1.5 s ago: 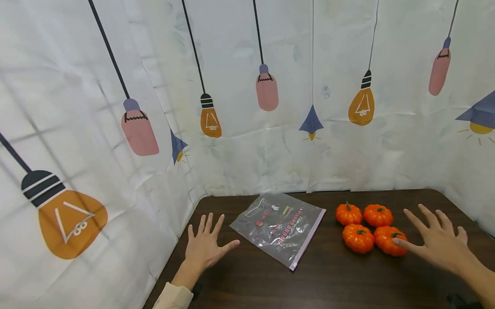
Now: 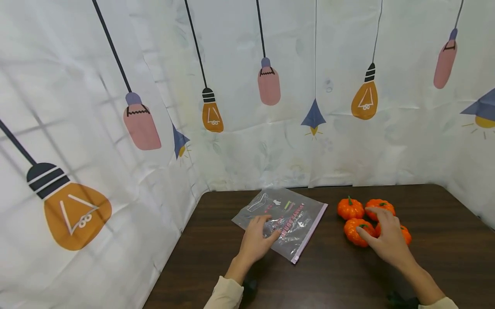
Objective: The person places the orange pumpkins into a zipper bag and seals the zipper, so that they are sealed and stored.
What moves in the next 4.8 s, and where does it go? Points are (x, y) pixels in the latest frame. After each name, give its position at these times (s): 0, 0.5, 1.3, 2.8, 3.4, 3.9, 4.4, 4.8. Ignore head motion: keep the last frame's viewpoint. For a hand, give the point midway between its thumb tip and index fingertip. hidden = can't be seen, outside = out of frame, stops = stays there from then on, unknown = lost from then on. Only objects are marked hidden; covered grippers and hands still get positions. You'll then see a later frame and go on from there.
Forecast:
clear plastic zipper bag: (281, 221) (281, 221) (281, 221) (280, 219) (280, 219) (279, 218) (278, 212) (277, 209)
small orange pumpkin: (359, 232) (359, 232) (354, 231) (348, 234) (347, 234) (340, 230) (331, 223) (323, 217)
left hand: (270, 226) (286, 235) (297, 245) (289, 255) (287, 253) (282, 250) (283, 237) (280, 231)
right hand: (357, 221) (351, 224) (346, 230) (342, 237) (341, 236) (334, 231) (326, 223) (319, 217)

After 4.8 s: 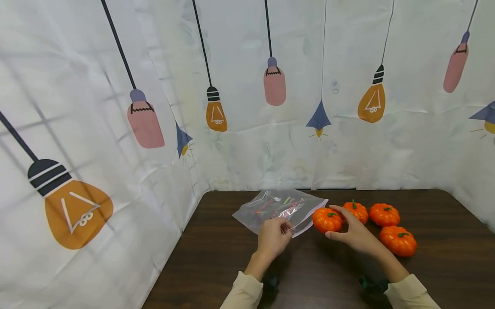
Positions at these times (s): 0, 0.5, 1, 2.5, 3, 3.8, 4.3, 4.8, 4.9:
small orange pumpkin: (327, 221) (319, 213) (317, 217) (309, 229) (312, 226) (309, 222) (300, 218) stops
left hand: (283, 233) (284, 226) (284, 224) (290, 223) (294, 227) (298, 231) (293, 229) stops
right hand: (323, 220) (317, 214) (313, 218) (309, 231) (311, 229) (314, 230) (313, 228) (325, 217) (328, 214)

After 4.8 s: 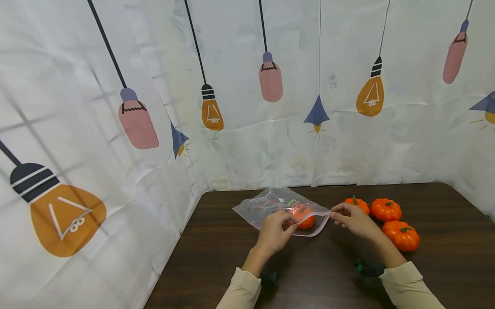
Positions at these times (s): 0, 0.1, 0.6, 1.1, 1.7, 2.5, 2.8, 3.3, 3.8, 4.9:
small orange pumpkin: (357, 208) (357, 208) (357, 208) (357, 208) (357, 208) (347, 212) (347, 213) (346, 213) (345, 209) (332, 213)
left hand: (291, 227) (290, 227) (286, 226) (281, 227) (280, 230) (281, 223) stops
right hand: (326, 215) (329, 211) (352, 200) (353, 200) (352, 203) (345, 213) (344, 214) (343, 214) (341, 210) (328, 212)

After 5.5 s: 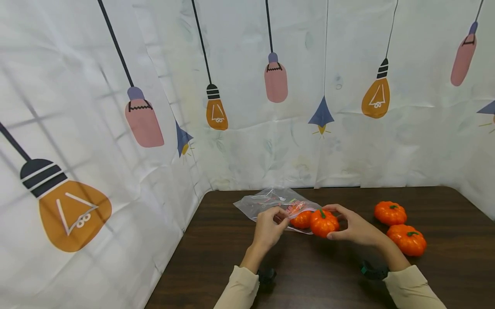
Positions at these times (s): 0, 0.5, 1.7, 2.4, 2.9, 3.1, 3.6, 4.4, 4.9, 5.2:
small orange pumpkin: (324, 224) (316, 230) (312, 229) (310, 228) (307, 226) (306, 226) (308, 227) (301, 227) stops
left hand: (282, 220) (283, 221) (290, 225) (292, 227) stops
right hand: (320, 223) (313, 230) (309, 230) (305, 228) (304, 227) (304, 227) (306, 230) (301, 231) (307, 230) (323, 220)

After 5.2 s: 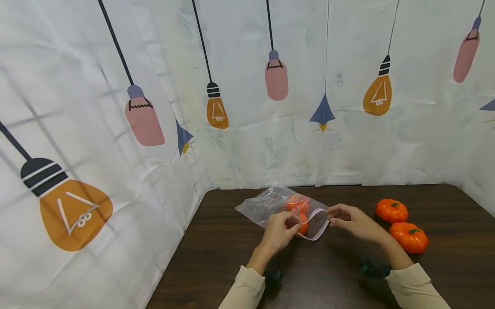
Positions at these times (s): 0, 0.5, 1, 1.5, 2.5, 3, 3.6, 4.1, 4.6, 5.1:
small orange pumpkin: (409, 238) (409, 238) (409, 238) (409, 238) (404, 235) (399, 223) (384, 217) (366, 218) (356, 222) (348, 224)
right hand: (324, 218) (368, 198) (399, 210) (407, 227) (403, 230) (399, 218) (385, 213) (367, 216) (356, 219) (347, 221)

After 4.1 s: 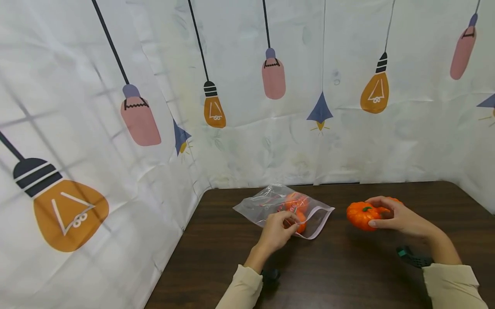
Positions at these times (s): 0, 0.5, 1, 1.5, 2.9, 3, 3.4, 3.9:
small orange pumpkin: (364, 215) (353, 220) (346, 223) (337, 224) (318, 229) (317, 229) (313, 229) (309, 227)
right hand: (365, 214) (353, 217) (345, 219) (335, 222) (315, 227) (314, 227) (310, 228) (308, 229)

